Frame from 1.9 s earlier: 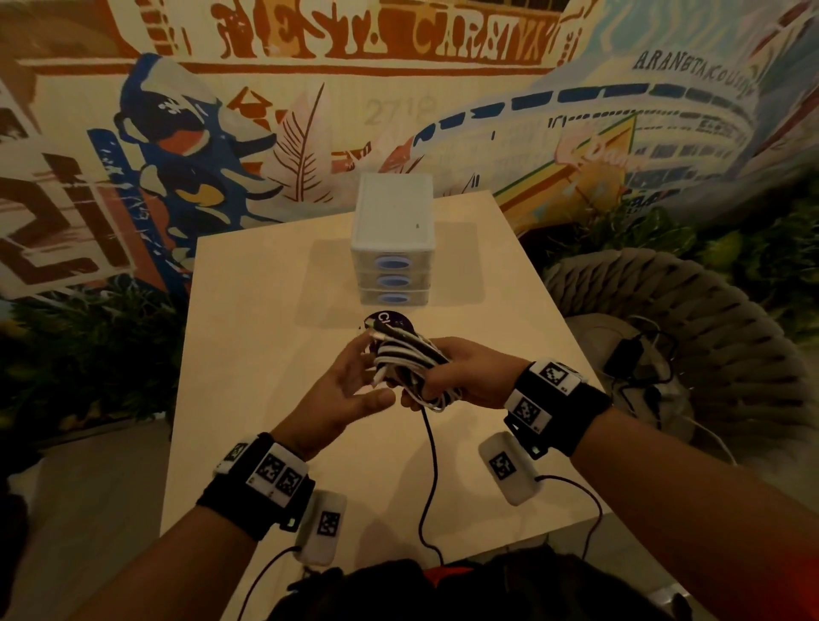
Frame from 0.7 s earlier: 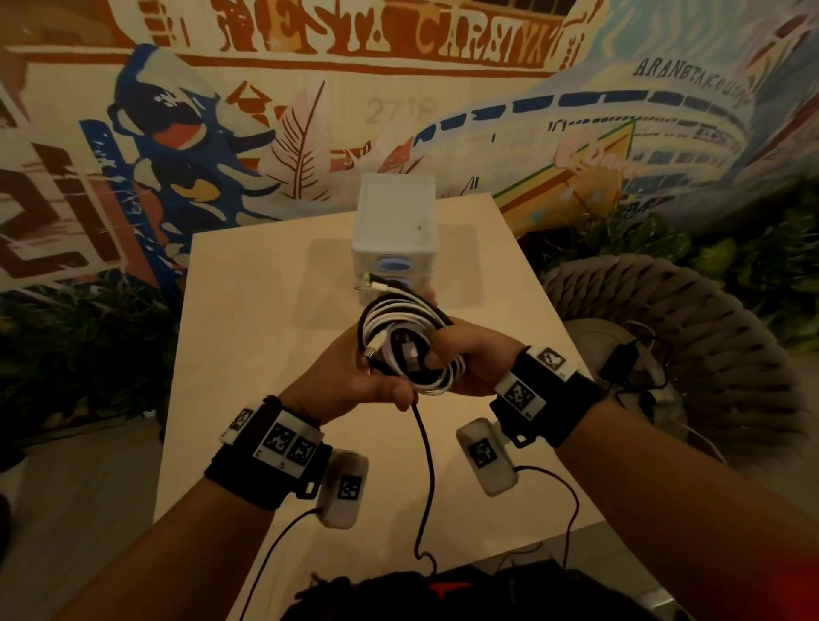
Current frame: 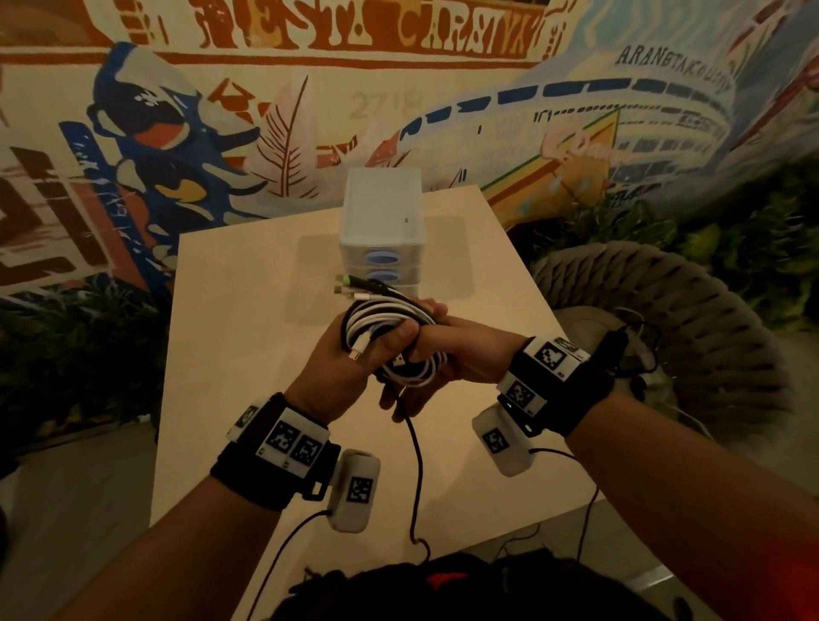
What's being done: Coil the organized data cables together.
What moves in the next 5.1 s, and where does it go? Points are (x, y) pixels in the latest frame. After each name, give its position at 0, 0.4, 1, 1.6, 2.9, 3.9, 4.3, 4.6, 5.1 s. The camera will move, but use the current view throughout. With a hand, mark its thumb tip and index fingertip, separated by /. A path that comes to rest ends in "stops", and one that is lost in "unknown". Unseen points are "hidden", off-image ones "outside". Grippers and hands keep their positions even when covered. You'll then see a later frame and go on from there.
bundle of black and white data cables: (392, 341) (361, 307) (372, 349) (400, 389) (395, 381) (360, 311) (370, 321) (402, 371) (412, 389)
left hand: (413, 316)/(427, 298) (384, 291)/(390, 278) (389, 366)/(380, 358) (394, 394)/(391, 370) (390, 396)/(385, 384) (394, 314)/(394, 297) (395, 338)/(388, 336) (392, 368)/(388, 365) (392, 393)/(387, 386)
right hand: (405, 360)/(366, 360) (389, 349)/(378, 364) (415, 344)/(398, 394) (373, 397)/(389, 401) (397, 407)/(408, 408) (381, 377)/(361, 354) (410, 365)/(400, 386) (409, 333)/(406, 385) (383, 415)/(398, 411)

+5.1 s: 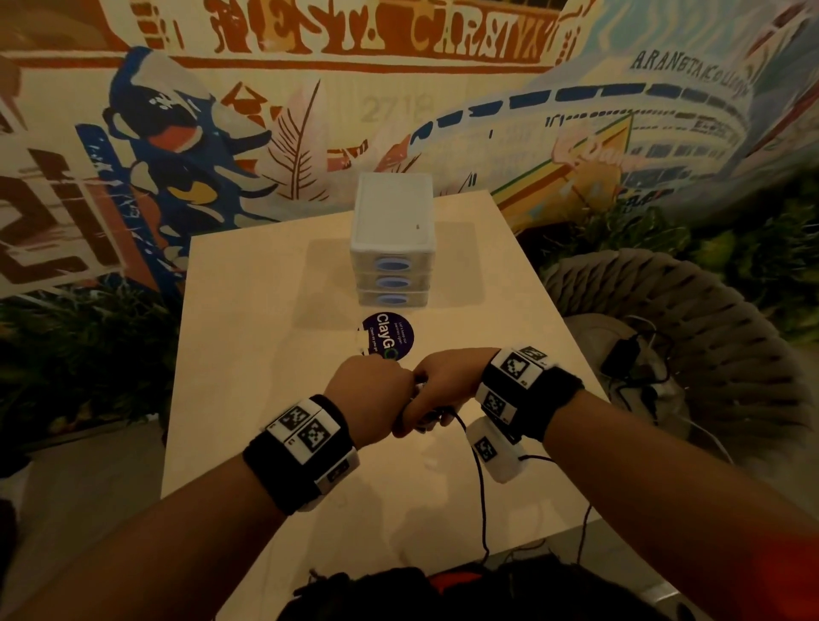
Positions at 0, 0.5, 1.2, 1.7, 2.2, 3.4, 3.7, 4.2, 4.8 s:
bundle of black and white data cables: (422, 399) (416, 406) (404, 357) (389, 344) (372, 334) (400, 388) (394, 385) (387, 325) (346, 320)
left hand: (401, 403)/(397, 396) (393, 400)/(388, 408) (416, 379)/(414, 339) (426, 352)/(437, 325) (400, 355)/(393, 347) (408, 405)/(410, 360) (404, 410)/(395, 378) (416, 368)/(422, 332) (381, 328)/(377, 316)
right hand: (393, 426)/(408, 421) (410, 444)/(409, 436) (420, 400)/(407, 390) (400, 394)/(364, 363) (424, 350)/(409, 375) (402, 410)/(410, 414) (410, 411)/(409, 410) (390, 380)/(377, 369) (381, 378)/(384, 391)

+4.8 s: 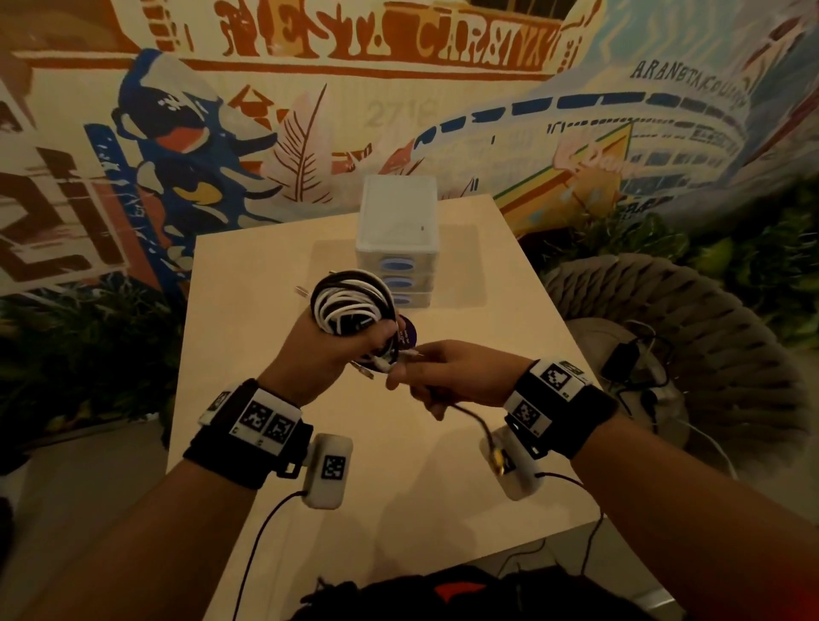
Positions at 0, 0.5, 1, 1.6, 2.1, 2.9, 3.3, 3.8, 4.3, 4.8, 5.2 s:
bundle of black and white data cables: (354, 315) (366, 332) (368, 330) (370, 318) (383, 315) (391, 320) (399, 308) (386, 321) (424, 294) (396, 319) (392, 319)
left hand: (390, 323)/(385, 312) (393, 342)/(391, 319) (394, 342)/(396, 316) (392, 323)/(396, 285) (398, 310)/(403, 292) (408, 293)/(411, 302) (401, 299)/(408, 307) (408, 301)/(404, 289) (364, 287)/(379, 272) (416, 278)/(419, 289) (398, 293)/(398, 287)
right hand: (389, 372)/(390, 386) (423, 331)/(401, 342) (409, 328)/(411, 312) (411, 312)/(400, 286) (385, 325)/(391, 284) (394, 313)/(389, 293) (410, 302)/(395, 290) (393, 308)/(380, 285) (434, 284)/(425, 265) (403, 303)/(399, 289) (399, 315)/(409, 275)

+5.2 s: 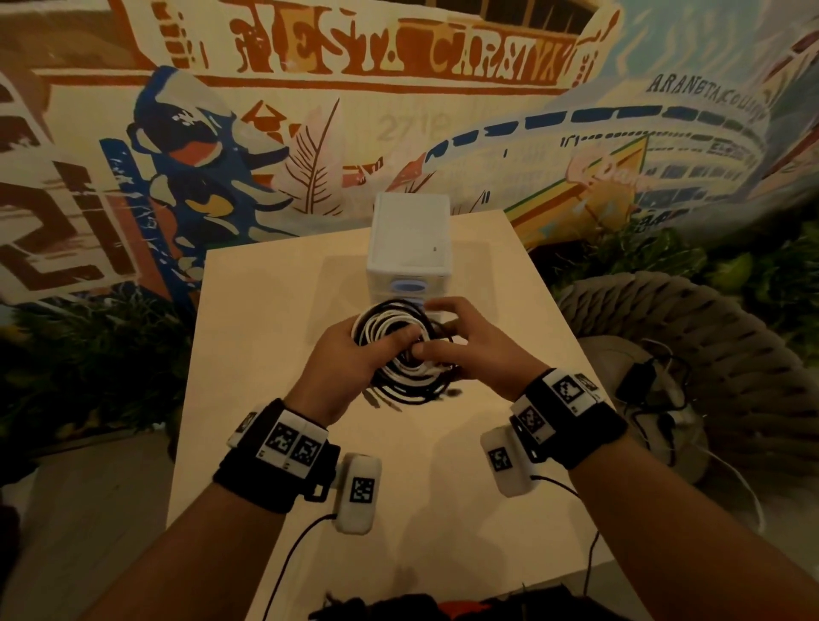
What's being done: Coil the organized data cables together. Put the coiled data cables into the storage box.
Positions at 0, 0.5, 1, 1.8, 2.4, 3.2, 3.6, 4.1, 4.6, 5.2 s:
bundle of black and white data cables: (404, 352) (408, 358) (402, 364) (421, 406) (409, 371) (386, 340) (394, 349) (380, 342) (397, 372) (390, 376)
left hand: (411, 326)/(411, 318) (413, 335)/(421, 328) (413, 347)/(411, 330) (443, 395)/(446, 372) (425, 351)/(422, 330) (382, 317)/(384, 313) (384, 326)/(394, 319) (376, 314)/(380, 307) (310, 346)/(369, 343) (396, 353)/(410, 349)
right hand: (411, 349)/(422, 304) (407, 356)/(431, 260) (434, 335)/(426, 342) (389, 340)/(396, 330) (400, 387)/(394, 377) (456, 354)/(441, 348) (449, 331)/(451, 312) (409, 312)/(395, 303) (405, 336)/(398, 321) (392, 345)/(373, 315)

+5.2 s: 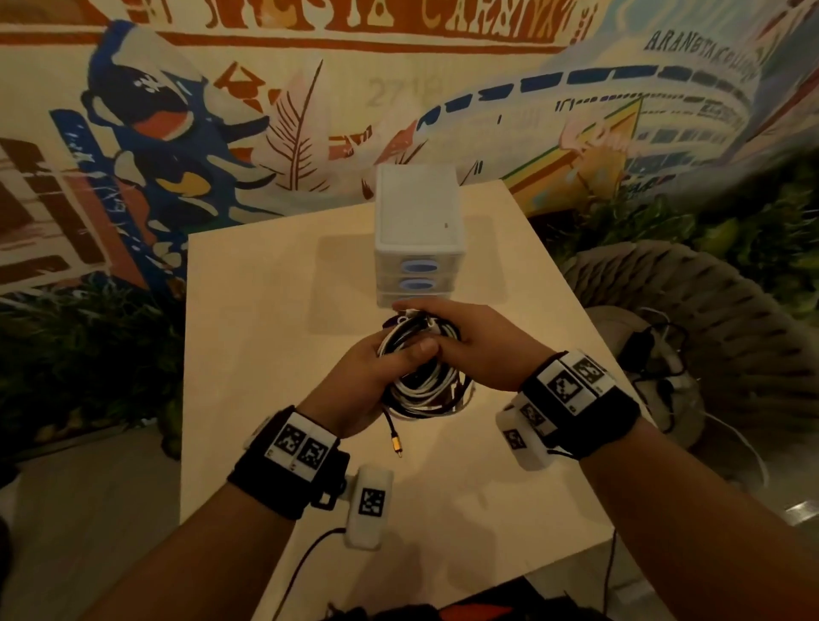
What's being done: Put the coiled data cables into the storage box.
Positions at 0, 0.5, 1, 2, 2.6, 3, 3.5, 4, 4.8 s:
bundle of black and white data cables: (422, 368) (424, 327) (412, 315) (421, 326) (415, 326) (421, 335) (413, 336) (402, 317) (389, 317)
left hand: (429, 343)/(440, 337) (397, 296)/(409, 281) (380, 288)/(390, 275) (393, 298)/(403, 285) (386, 300)/(390, 287) (397, 309)/(400, 296) (420, 324)/(420, 307) (418, 304)/(409, 293) (398, 302)/(400, 293)
right hand: (423, 335)/(399, 302) (469, 254)/(457, 230) (458, 311)/(450, 310) (455, 299)/(454, 270) (455, 340)/(444, 336) (448, 322)/(445, 300) (444, 327)/(423, 297) (440, 302)/(438, 270) (432, 345)/(426, 347)

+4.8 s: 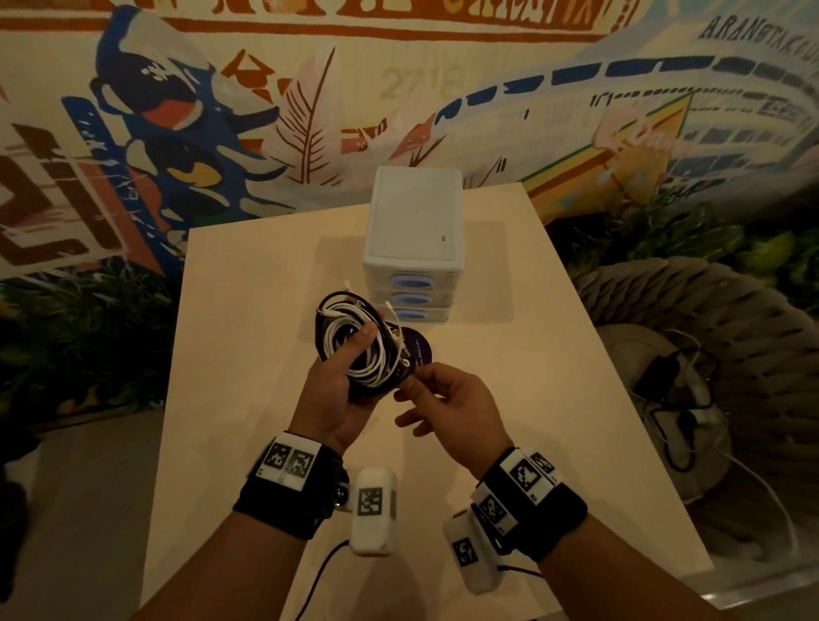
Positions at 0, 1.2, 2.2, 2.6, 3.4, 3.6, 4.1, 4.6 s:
bundle of black and white data cables: (362, 344) (382, 345) (365, 296) (392, 204) (406, 224) (405, 225) (402, 229) (415, 347)
clear plastic drawer with blue handle: (415, 315) (415, 315) (415, 315) (415, 315) (429, 306) (433, 324) (432, 351) (432, 351)
left hand: (371, 330)/(379, 316) (395, 335)/(404, 327) (394, 295)/(379, 273) (414, 207)/(402, 188) (423, 223)/(409, 215) (425, 222)/(407, 215) (422, 229)/(408, 216) (427, 345)/(422, 330)
right hand: (407, 378)/(400, 381) (429, 358)/(444, 326) (449, 348)/(434, 347) (424, 324)/(417, 325) (423, 325)/(414, 320) (429, 359)/(423, 349) (440, 390)/(421, 400) (424, 322)/(422, 325)

